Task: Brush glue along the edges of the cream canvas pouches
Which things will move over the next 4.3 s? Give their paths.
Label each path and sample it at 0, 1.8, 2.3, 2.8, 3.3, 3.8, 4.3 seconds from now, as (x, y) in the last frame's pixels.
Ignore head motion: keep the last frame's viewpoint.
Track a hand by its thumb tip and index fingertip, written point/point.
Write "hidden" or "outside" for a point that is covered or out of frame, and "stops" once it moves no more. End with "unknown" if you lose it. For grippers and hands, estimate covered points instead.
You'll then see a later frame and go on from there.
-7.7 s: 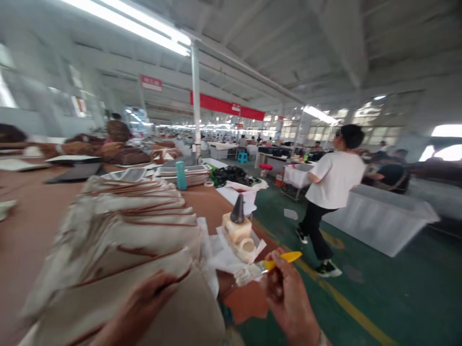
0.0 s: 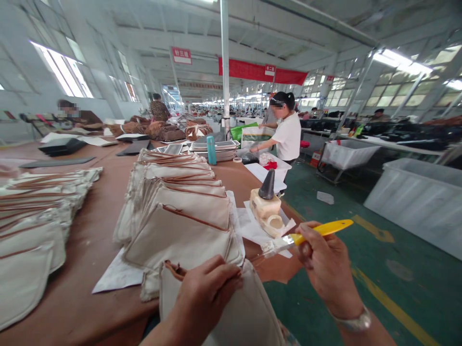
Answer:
yellow-handled glue brush: (306, 235) hidden hidden hidden (286, 255) (276, 246) (293, 245)
cream canvas pouch with brown zipper: (224, 312) hidden (177, 236) (158, 278) (166, 333) (170, 335) (181, 321)
left hand: (237, 279)/(239, 283) (253, 180)/(258, 232) (192, 235)/(189, 239) (201, 255)/(201, 254) (218, 273)/(222, 277) (223, 283)/(229, 291) (235, 315)/(230, 313)

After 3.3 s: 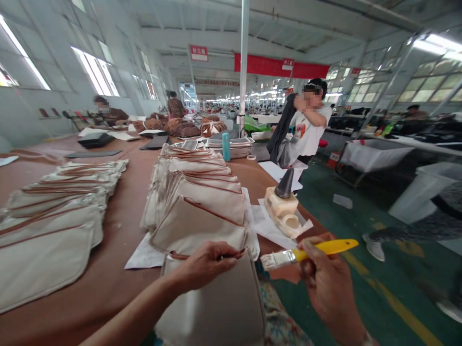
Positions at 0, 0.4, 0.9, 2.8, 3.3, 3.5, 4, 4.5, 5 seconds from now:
yellow-handled glue brush: (309, 253) (298, 243) (318, 243) hidden hidden (346, 234) (307, 216) (315, 223) (337, 227)
cream canvas pouch with brown zipper: (213, 303) (215, 306) (220, 295) outside (61, 284) stops
cream canvas pouch with brown zipper: (199, 229) (199, 229) (199, 229) (199, 229) (196, 241) (199, 240) (217, 240) (233, 260) (244, 278)
left hand: (239, 263)/(242, 267) (245, 273)/(249, 281) (258, 303)/(252, 300) (79, 215)/(74, 217) (234, 231)/(231, 226) (231, 227)/(230, 227) (238, 226)/(233, 232) (248, 230)/(244, 237) (258, 242)/(257, 249)
right hand: (305, 242)/(304, 248) (289, 234)/(288, 240) (312, 232)/(309, 240) unknown

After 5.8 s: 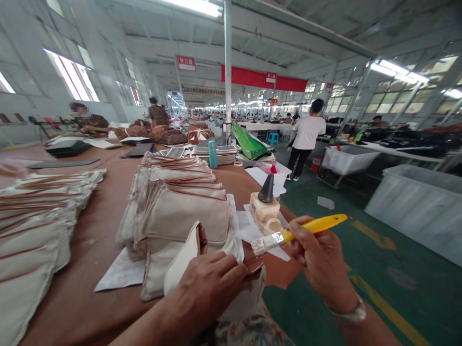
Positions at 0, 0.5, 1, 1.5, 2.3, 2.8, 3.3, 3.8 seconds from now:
yellow-handled glue brush: (297, 232) (289, 251) (401, 250) (319, 252) (311, 250) (300, 250) (284, 243) (264, 233)
cream canvas pouch with brown zipper: (213, 274) (216, 280) (244, 296) (203, 285) (205, 288) (203, 290) (202, 294) (203, 295)
left hand: (247, 280)/(243, 281) (249, 287)/(237, 289) (234, 216)/(235, 240) (207, 240)/(206, 239) (225, 258)/(222, 257) (228, 266)/(227, 269) (224, 272)/(229, 266) (228, 274)/(241, 275)
right hand: (292, 223)/(290, 231) (287, 237)/(289, 246) (400, 238)/(390, 243) (316, 240)/(324, 257) (308, 240)/(311, 249) (298, 240)/(303, 249) (283, 232)/(285, 240) (260, 227)/(265, 234)

